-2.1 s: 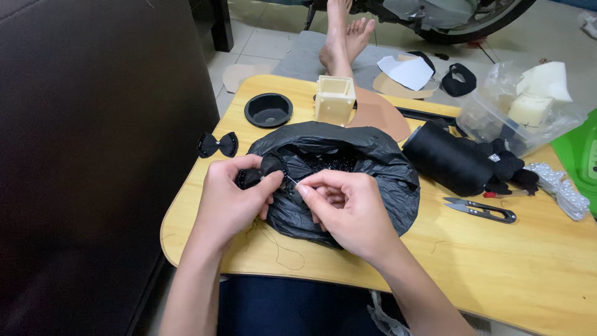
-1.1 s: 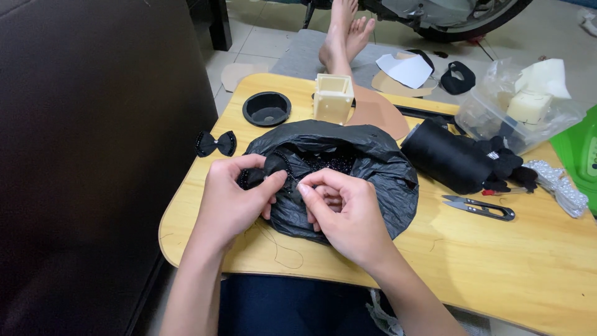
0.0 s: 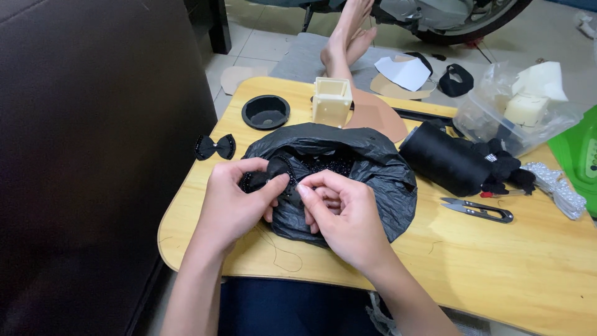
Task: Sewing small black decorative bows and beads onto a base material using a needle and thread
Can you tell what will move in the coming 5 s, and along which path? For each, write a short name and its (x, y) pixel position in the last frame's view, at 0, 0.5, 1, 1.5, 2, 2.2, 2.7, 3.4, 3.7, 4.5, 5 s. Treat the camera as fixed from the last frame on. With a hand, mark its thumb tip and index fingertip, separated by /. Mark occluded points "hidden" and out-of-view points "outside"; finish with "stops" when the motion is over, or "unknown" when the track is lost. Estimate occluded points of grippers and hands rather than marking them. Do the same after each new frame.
black beaded fabric bow: (267, 175) (282, 179) (289, 177) (300, 179) (302, 180) (269, 170) (288, 167) (330, 149) (321, 158) (215, 166) (223, 173)
threaded sewing needle: (295, 183) (304, 182) (305, 177) (314, 176) (319, 160) (322, 161) (331, 161) (342, 162) (352, 166) (380, 166) (349, 170)
left hand: (281, 183)/(285, 180) (294, 188)/(298, 189) (298, 186)/(302, 182) (304, 185)/(310, 181) (296, 190)/(304, 182) (255, 176)/(267, 170) (268, 171)/(279, 167) (316, 171)/(319, 173) (324, 177)/(321, 180) (216, 186)/(214, 190) (295, 177)/(286, 180)
right hand: (304, 189)/(296, 191) (307, 184)/(309, 179) (310, 180)/(311, 176) (319, 182)/(317, 183) (348, 148)/(352, 145) (423, 123)/(426, 119) (337, 166)/(340, 150) (340, 169)/(338, 171) (335, 177)/(332, 173) (395, 160)/(384, 159) (354, 179)/(349, 177)

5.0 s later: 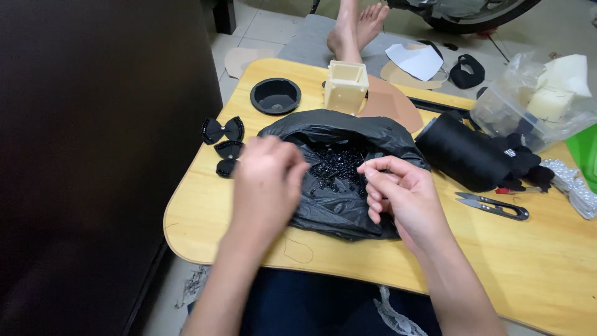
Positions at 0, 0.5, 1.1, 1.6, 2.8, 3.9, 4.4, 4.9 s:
threaded sewing needle: (362, 160) (358, 161) (362, 165) (351, 163) (347, 164) (344, 170) stops
left hand: (306, 164)/(298, 167) (321, 173)/(312, 174) (331, 164)/(323, 169) (338, 172)/(334, 171) (335, 165)/(329, 146) (339, 167)/(335, 146) (300, 170)/(307, 163) (332, 189)/(327, 188)
right hand: (367, 170)/(361, 167) (363, 169)/(357, 168) (367, 170)/(360, 168) (358, 174)/(351, 167) (356, 177)/(348, 169) (351, 183)/(341, 177) (354, 180)/(349, 170) (355, 179)/(348, 178)

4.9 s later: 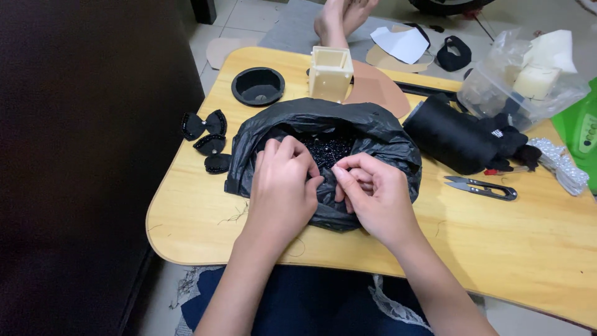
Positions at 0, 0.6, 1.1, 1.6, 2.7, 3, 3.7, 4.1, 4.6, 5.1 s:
left hand: (318, 182)/(312, 181) (308, 151)/(301, 140) (319, 157)/(307, 139) (319, 159)/(309, 140) (306, 163)/(296, 164) (299, 156)/(293, 160) (297, 183)/(291, 189) (310, 149)/(311, 146) (323, 158)/(315, 145) (324, 159)/(318, 141)

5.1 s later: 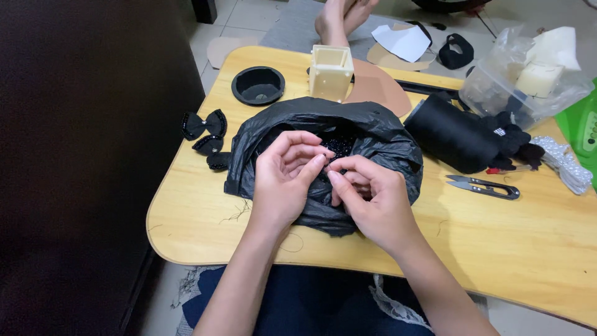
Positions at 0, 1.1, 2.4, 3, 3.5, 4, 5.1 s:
threaded sewing needle: (327, 163) (329, 160) (329, 162) (353, 146) (367, 141) (368, 141) (393, 136)
left hand: (324, 158)/(319, 140) (299, 156)/(289, 157) (325, 156)/(316, 141) (298, 146)/(304, 136) (321, 165)/(316, 156) (311, 160)/(308, 160) (339, 168)/(351, 167)
right hand: (335, 175)/(326, 173) (336, 170)/(329, 170) (338, 173)/(328, 172) (360, 158)/(352, 151) (368, 153)/(363, 153) (369, 154)/(363, 153) (391, 149)/(385, 147)

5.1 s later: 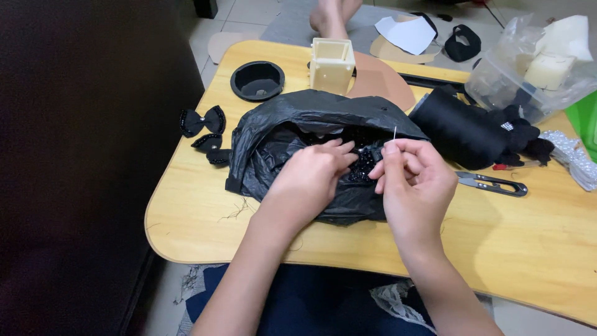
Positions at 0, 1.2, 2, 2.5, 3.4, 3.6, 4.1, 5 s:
threaded sewing needle: (395, 133) (384, 135) (376, 140) (407, 135) (421, 134) (417, 135) (414, 137) (398, 139)
left hand: (340, 166)/(352, 165) (302, 147)/(306, 130) (301, 148)/(310, 131) (298, 149)/(319, 134) (324, 145)/(331, 141) (325, 147)/(326, 134) (318, 142)/(325, 126) (346, 155)/(349, 147)
right hand: (392, 146)/(386, 145) (383, 149)/(375, 148) (378, 153)/(372, 152) (403, 149)/(395, 150) (417, 147)/(409, 145) (412, 148)/(405, 146) (409, 149)/(401, 149) (397, 153)/(386, 153)

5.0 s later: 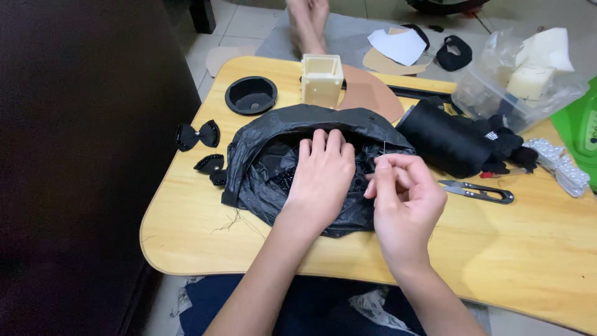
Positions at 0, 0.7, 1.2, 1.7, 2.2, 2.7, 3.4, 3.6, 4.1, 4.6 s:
threaded sewing needle: (384, 148) (336, 161) (333, 163) (338, 163) (350, 162) (353, 152) (353, 155) (354, 158) (407, 113) (430, 113)
left hand: (338, 165)/(340, 156) (332, 158)/(322, 145) (331, 155)/(320, 143) (336, 160)/(326, 143) (347, 165)/(336, 143) (347, 166)/(338, 144) (350, 172)/(358, 162) (350, 171)/(359, 164) (282, 142)/(287, 143) (214, 154)/(219, 154)
right hand: (384, 162)/(374, 163) (341, 170)/(331, 170) (341, 171)/(330, 171) (343, 174)/(330, 174) (353, 171)/(347, 160) (353, 175)/(342, 149) (355, 167)/(346, 159) (356, 168)/(347, 161) (423, 110)/(415, 109) (431, 122)/(420, 118)

